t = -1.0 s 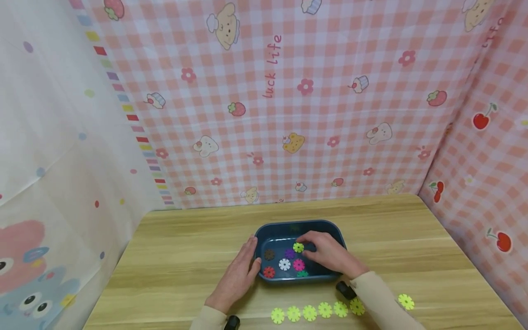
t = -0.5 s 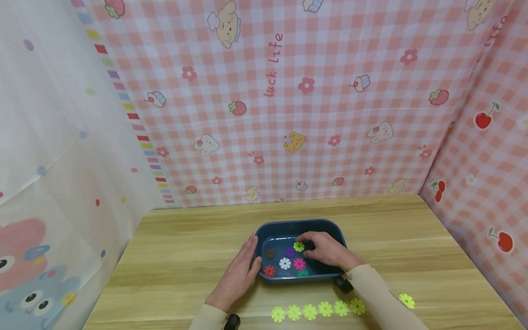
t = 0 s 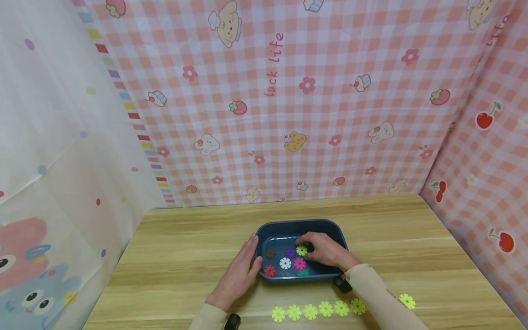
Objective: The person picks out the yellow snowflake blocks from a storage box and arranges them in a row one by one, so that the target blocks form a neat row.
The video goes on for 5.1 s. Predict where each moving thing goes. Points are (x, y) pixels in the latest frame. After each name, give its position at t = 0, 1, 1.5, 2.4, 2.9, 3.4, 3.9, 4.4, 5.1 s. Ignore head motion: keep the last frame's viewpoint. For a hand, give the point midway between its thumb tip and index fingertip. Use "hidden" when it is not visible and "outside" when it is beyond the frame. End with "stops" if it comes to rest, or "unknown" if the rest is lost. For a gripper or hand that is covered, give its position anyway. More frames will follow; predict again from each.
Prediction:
yellow snowflake block: (302, 250) (303, 253) (303, 253) (304, 255) stops
right hand: (297, 247) (298, 251) (298, 250) (300, 253) (301, 253) (303, 256) (303, 254) stops

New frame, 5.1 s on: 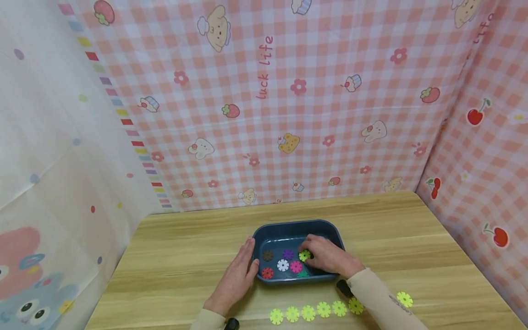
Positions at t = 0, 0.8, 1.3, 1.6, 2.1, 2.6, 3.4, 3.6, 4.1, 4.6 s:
yellow snowflake block: (304, 256) (307, 250) (312, 250) (316, 250) (330, 251) (344, 253) (365, 258) (371, 260) (387, 265) (402, 272)
right hand: (299, 253) (301, 248) (305, 248) (310, 249) (323, 248) (335, 249) (355, 254) (361, 256) (376, 261) (391, 268)

